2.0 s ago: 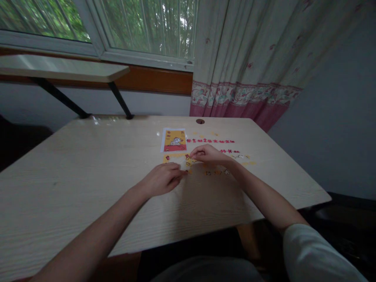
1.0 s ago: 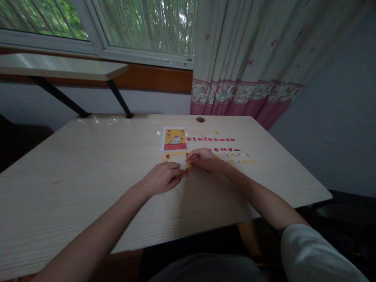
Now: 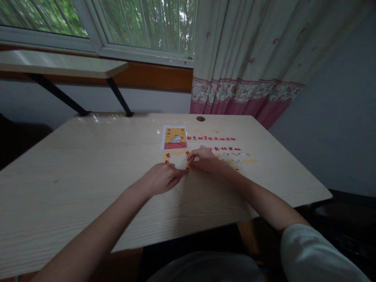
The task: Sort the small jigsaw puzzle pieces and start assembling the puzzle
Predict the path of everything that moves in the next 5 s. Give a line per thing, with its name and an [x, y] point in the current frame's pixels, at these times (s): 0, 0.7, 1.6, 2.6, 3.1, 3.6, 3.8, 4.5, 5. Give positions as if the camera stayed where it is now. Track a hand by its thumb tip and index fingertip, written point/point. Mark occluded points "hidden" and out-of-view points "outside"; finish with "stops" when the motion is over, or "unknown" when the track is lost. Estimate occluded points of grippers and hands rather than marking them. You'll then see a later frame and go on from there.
left hand: [179, 177]/[188, 174] [179, 176]/[188, 173] [180, 176]/[189, 173] [170, 162]/[174, 157] [164, 159]/[168, 153] stops
right hand: [190, 163]/[188, 162] [192, 159]/[190, 159] [189, 161]/[191, 159] [191, 164]/[188, 154] [190, 166]/[188, 155] [190, 167]/[187, 154] [190, 167]/[186, 155] [190, 167]/[187, 154] [191, 167]/[188, 157]

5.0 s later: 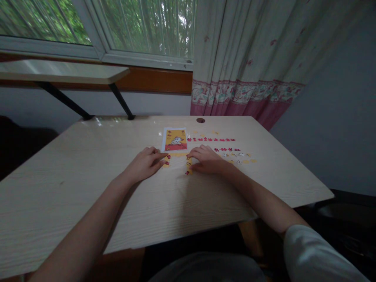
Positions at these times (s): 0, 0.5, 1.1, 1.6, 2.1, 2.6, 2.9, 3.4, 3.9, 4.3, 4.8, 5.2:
yellow puzzle piece with dark marking: [217, 133] [217, 133] [217, 133] [217, 133] [216, 132] [215, 132] [215, 131] [219, 130] [177, 155] [175, 159] [174, 160] [176, 158]
left hand: [165, 161]/[169, 154] [165, 162]/[167, 157] [165, 161]/[168, 157] [162, 158]/[165, 156] [162, 158]/[164, 156] [161, 158]/[164, 157] [161, 159]/[164, 157] [161, 158]/[164, 157] [175, 158]/[176, 160] [172, 159]/[172, 162] [171, 160]/[171, 163] [162, 154]/[163, 153]
right hand: [191, 168]/[188, 159] [190, 169]/[190, 166] [192, 162]/[190, 160] [221, 132]/[218, 131] [215, 133]/[213, 131] [214, 133]/[212, 131] [215, 134]/[213, 131] [217, 134]/[217, 134] [179, 161]/[178, 154] [176, 163]/[176, 157] [178, 164]/[177, 159] [179, 161]/[179, 157]

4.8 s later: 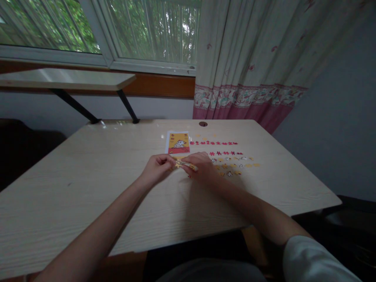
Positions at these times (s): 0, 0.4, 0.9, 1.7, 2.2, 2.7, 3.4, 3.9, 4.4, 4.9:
yellow puzzle piece with dark marking: [178, 164] [180, 161] [170, 171] stops
left hand: [175, 164]/[174, 166] [166, 157]/[167, 157] [165, 167]/[168, 162] [166, 168]/[168, 163] [167, 167]/[169, 162] [171, 170]/[172, 159] [171, 170]/[172, 160] [171, 169]/[172, 163] [171, 169]/[172, 162] [167, 164]/[167, 161]
right hand: [181, 167]/[180, 163] [182, 165]/[182, 161] [170, 174]/[172, 169] [170, 174]/[170, 172] [175, 179]/[171, 175] [192, 168]/[187, 166] [196, 165]/[190, 160] [196, 164]/[190, 161] [196, 165]/[190, 161] [214, 140]/[211, 140]

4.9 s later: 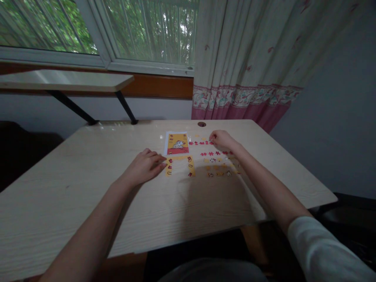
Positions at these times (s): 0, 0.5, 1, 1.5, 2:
plain yellow puzzle piece: [212, 136] [213, 136] [187, 152] [176, 164] [177, 167]
left hand: [166, 165]/[166, 162] [164, 164]/[166, 162] [172, 163]/[174, 163] [173, 164]/[172, 167] [168, 164]/[171, 160]
right hand: [213, 140]/[209, 140] [214, 137]/[213, 135] [188, 153]/[188, 152] [180, 167]/[179, 167] [179, 169]/[178, 169]

